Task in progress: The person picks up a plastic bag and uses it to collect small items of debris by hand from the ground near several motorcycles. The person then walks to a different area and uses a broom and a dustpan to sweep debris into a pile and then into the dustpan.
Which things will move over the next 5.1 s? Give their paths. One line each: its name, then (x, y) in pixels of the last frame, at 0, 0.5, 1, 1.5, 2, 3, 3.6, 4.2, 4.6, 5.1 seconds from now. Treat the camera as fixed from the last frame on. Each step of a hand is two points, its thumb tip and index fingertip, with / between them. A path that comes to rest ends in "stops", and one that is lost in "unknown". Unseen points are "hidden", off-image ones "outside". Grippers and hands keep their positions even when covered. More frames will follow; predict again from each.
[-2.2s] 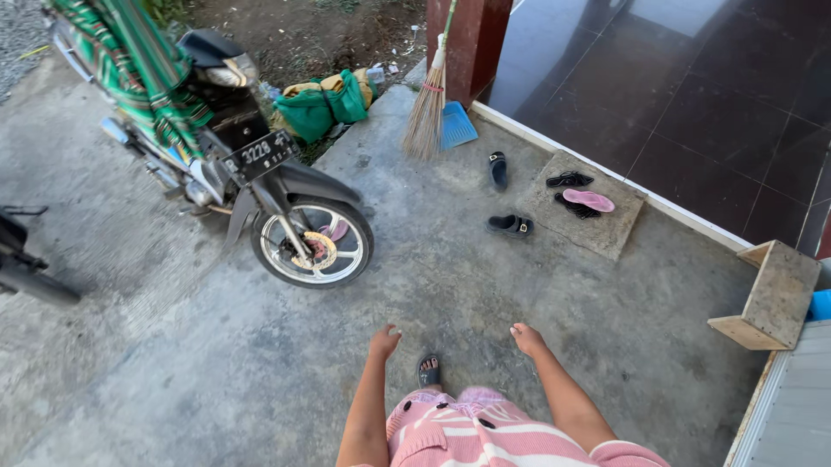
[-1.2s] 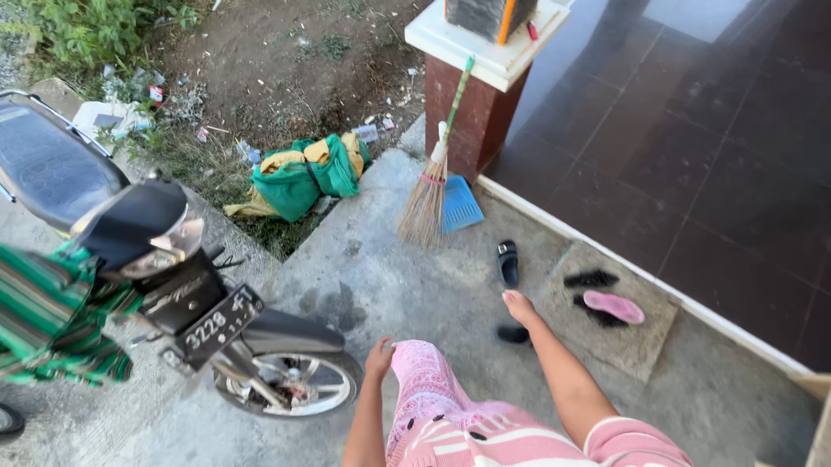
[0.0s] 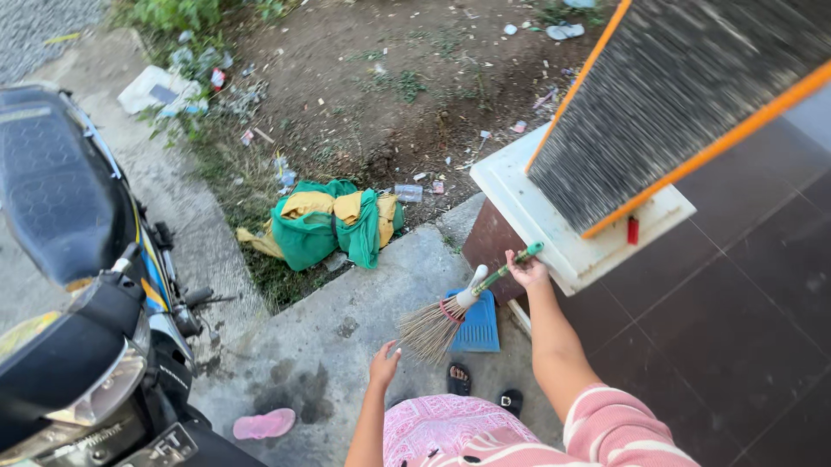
stick broom with green handle: (464, 300) (458, 331) (502, 394) (514, 395) (526, 396) (429, 248) (405, 205) (438, 132) (426, 102) (356, 56)
blue dustpan with white handle: (475, 322) (475, 322) (488, 292) (484, 292) (471, 286) (303, 280) (284, 240) (306, 160) (283, 122) (255, 84)
left hand: (404, 345)/(397, 333) (422, 307)/(413, 298) (486, 274)/(486, 250) (487, 271)/(490, 265) (461, 266)/(461, 265) (324, 301)/(327, 307) (283, 270)/(275, 274) (294, 193)/(292, 196) (283, 145)/(283, 150) (251, 101)/(251, 105)
right hand: (529, 248)/(520, 244) (493, 307)/(489, 316) (551, 395)/(553, 400) unknown

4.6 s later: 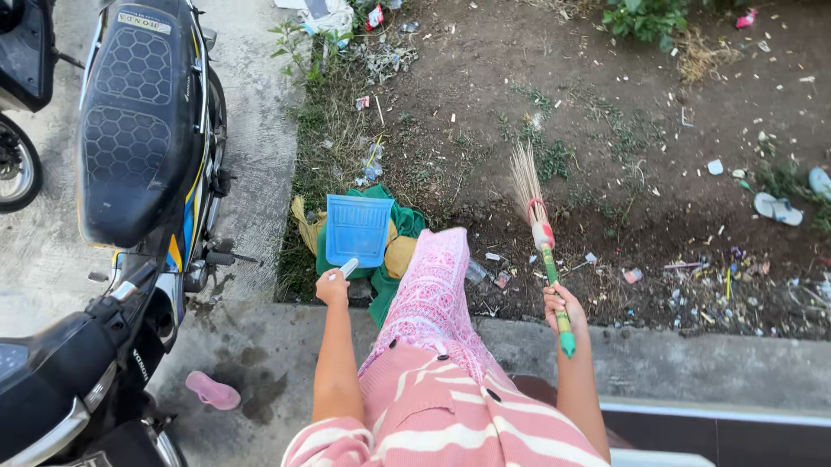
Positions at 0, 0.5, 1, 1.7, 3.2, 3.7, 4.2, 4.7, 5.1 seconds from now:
stick broom with green handle: (543, 233) (511, 75) outside outside outside outside outside outside outside
blue dustpan with white handle: (357, 231) (366, 142) (356, 46) (349, 11) (352, 16) (358, 32) (358, 29) (369, 39) (383, 58)
red and white cigarette pack: (374, 18) (374, 18) (374, 18) (374, 18) (374, 18) (374, 18) (374, 18) (350, 40) (348, 75)
crumpled clear plastic cup: hidden hidden outside outside outside outside (349, 36) stops
left hand: (338, 263)/(336, 263) (348, 165)/(347, 167) (346, 79)/(346, 84) (368, 38)/(363, 40) (387, 38)/(382, 40) (392, 51)/(386, 53) (397, 44)/(393, 47) (412, 55)/(407, 58) (431, 68)/(425, 72)
right hand: (556, 276)/(550, 279) (531, 120)/(528, 127) outside outside outside outside outside outside outside

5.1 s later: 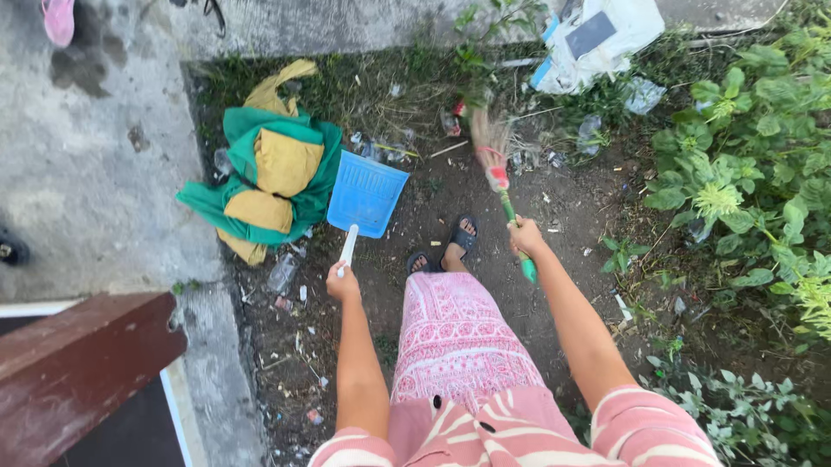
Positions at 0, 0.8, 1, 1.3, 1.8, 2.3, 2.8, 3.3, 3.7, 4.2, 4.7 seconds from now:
stick broom with green handle: (497, 176) (379, 202) (423, 181) (463, 177) (469, 165) (457, 182) (513, 168) (602, 184) (541, 152) (521, 179) (470, 174)
blue dustpan with white handle: (365, 195) (328, 243) (334, 244) (353, 242) (358, 228) (364, 205) (366, 223) (410, 152) (423, 114) (422, 115) (415, 118)
red and white cigarette pack: (460, 112) (476, 112) (476, 112) (476, 112) (476, 112) (476, 112) (476, 112) (476, 112) (476, 112) (460, 96) (442, 93)
crumpled clear plastic cup: (449, 123) hidden hidden hidden hidden (428, 132) (453, 128) (476, 123) (476, 123) (448, 114) (432, 133)
left hand: (346, 263)/(341, 256) (330, 314)/(325, 308) (343, 314)/(338, 310) (360, 308)/(354, 304) (363, 295)/(358, 291) (369, 279)/(365, 274) (371, 284)/(367, 280) (399, 210)/(394, 206) (409, 148)/(405, 139) (403, 142)/(390, 134) (400, 157)/(387, 148)
right hand: (501, 220)/(503, 222) (425, 238)/(419, 237) (452, 217)/(449, 209) (502, 230)/(497, 214) (499, 203)/(495, 196) (526, 235)/(514, 220) (537, 197)/(541, 208) (644, 262)/(644, 241) (553, 210)/(553, 204) (548, 261)/(552, 240) (489, 241)/(493, 227)

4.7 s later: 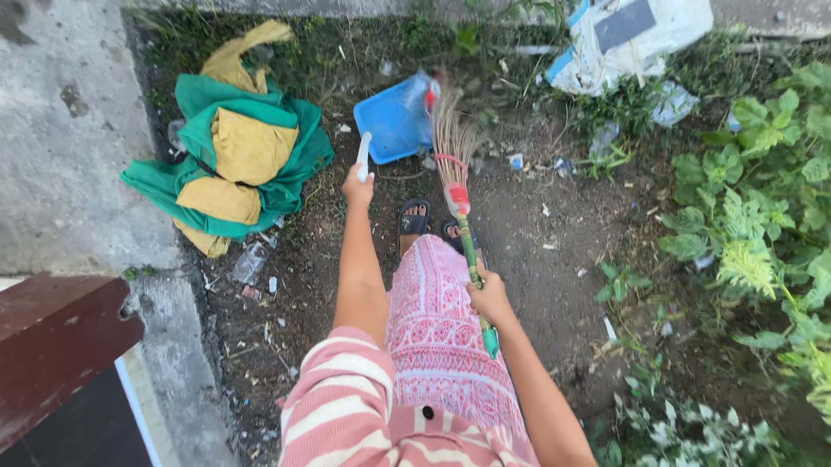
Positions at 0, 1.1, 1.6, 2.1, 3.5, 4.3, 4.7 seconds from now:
stick broom with green handle: (457, 198) (439, 221) (510, 237) (438, 221) (314, 258) (353, 257) (329, 313)
blue dustpan with white handle: (396, 119) (379, 120) (374, 128) (309, 212) (241, 310) (260, 306) (268, 326)
red and white cigarette pack: (431, 95) (326, 173) (326, 173) (326, 173) (326, 173) (266, 294) (271, 312)
crumpled clear plastic cup: (418, 130) (359, 126) (353, 139) (302, 231) (252, 317) (271, 318) (285, 335)
left hand: (375, 167)/(359, 154) (357, 168)/(346, 159) (340, 195)/(344, 198) (302, 322)/(311, 313) (241, 357)/(252, 355) (278, 361)/(290, 356) (290, 387)/(302, 379)
right hand: (472, 285)/(478, 265) (475, 318)/(481, 289) (549, 373)/(560, 330) (525, 337)/(520, 289) (384, 312)/(377, 292) (427, 317)/(416, 292) (422, 360)/(397, 331)

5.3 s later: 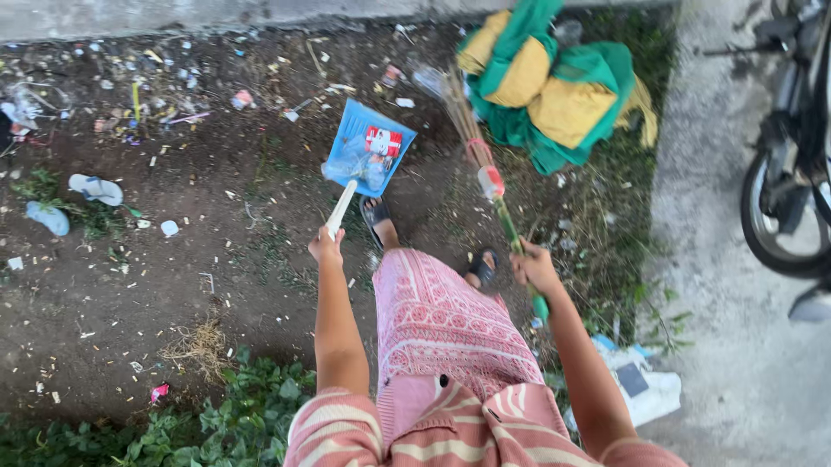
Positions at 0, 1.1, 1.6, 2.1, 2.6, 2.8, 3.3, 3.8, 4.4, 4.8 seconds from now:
stick broom with green handle: (491, 182) (336, 99) (277, 71) (288, 66) (310, 51) (305, 73) (167, 85) (212, 91) (291, 77) (291, 95)
blue dustpan with white handle: (369, 148) (185, 136) (201, 128) (185, 111) (135, 111) (127, 107) (64, 111) (48, 122) (155, 80) (230, 61)
red and white cigarette pack: (383, 141) (193, 121) (209, 114) (189, 96) (141, 95) (133, 90) (73, 97) (55, 107) (168, 76) (243, 63)
small clear plastic bottle: (431, 82) (431, 82) (431, 82) (315, 37) (259, 26) (237, 21) (180, 10) (164, 30) (235, 26) (244, 30)
crumpled clear plastic cup: (341, 167) (170, 164) (187, 154) (175, 143) (128, 142) (118, 137) (47, 137) (33, 149) (129, 94) (211, 62)
small pink carton: (391, 77) (391, 77) (341, 56) (241, 15) (268, 79) stops
left hand: (322, 219)/(329, 223) (181, 217)/(195, 218) (198, 212)/(210, 212) (194, 201)/(207, 200) (153, 194)/(166, 191) (131, 193)/(145, 191) (56, 200)/(72, 199) (43, 208)/(59, 208) (140, 139)/(143, 146) (208, 96)/(210, 105)
right hand: (511, 256)/(514, 235) (330, 133)/(333, 133) (297, 110)/(298, 110) (293, 107)/(296, 108) (325, 102)/(328, 97) (299, 109)/(304, 112) (185, 133)/(189, 128) (221, 148)/(223, 143) (286, 119)/(292, 116) (290, 149)/(294, 146)

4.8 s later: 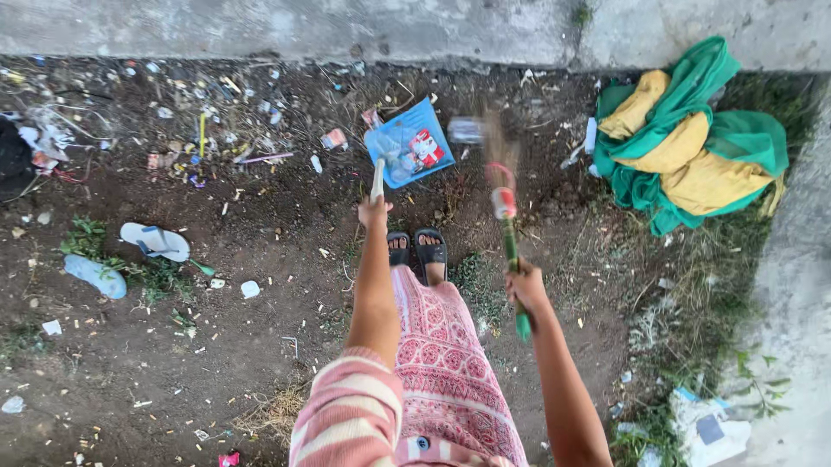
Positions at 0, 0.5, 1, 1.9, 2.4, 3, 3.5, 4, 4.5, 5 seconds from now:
stick broom with green handle: (504, 202) (471, 251) (490, 182) (473, 197) (349, 291) (201, 379) (177, 371) (149, 416) (157, 340) (163, 262)
blue dustpan with white handle: (409, 144) (408, 140) (401, 138) (341, 145) (181, 231) outside outside outside outside outside
red and white cigarette pack: (426, 148) (431, 143) (427, 146) (368, 139) (205, 209) outside outside outside outside outside
small clear plastic bottle: (467, 130) (421, 115) (417, 119) (337, 128) (173, 212) outside outside outside outside outside
crumpled clear plastic cup: (386, 144) (386, 140) (382, 143) (319, 163) (172, 265) outside outside outside outside (0, 448)
small white plastic lid: (249, 289) (249, 289) (249, 289) (249, 289) (249, 289) (249, 289) (104, 415) (108, 386) stops
left hand: (381, 186)/(377, 194) (383, 173)/(375, 177) (377, 175)/(373, 183) (331, 254)/(337, 256) (225, 359)/(236, 350) outside outside outside outside outside
right hand: (508, 271)/(505, 262) (518, 362)/(518, 324) (507, 275)/(512, 244) (517, 313)/(517, 279) (438, 348)/(430, 341) (280, 405)/(280, 405) (242, 390)/(244, 384) (219, 430)/(224, 416) (239, 391)/(239, 366) (203, 285)/(206, 282)

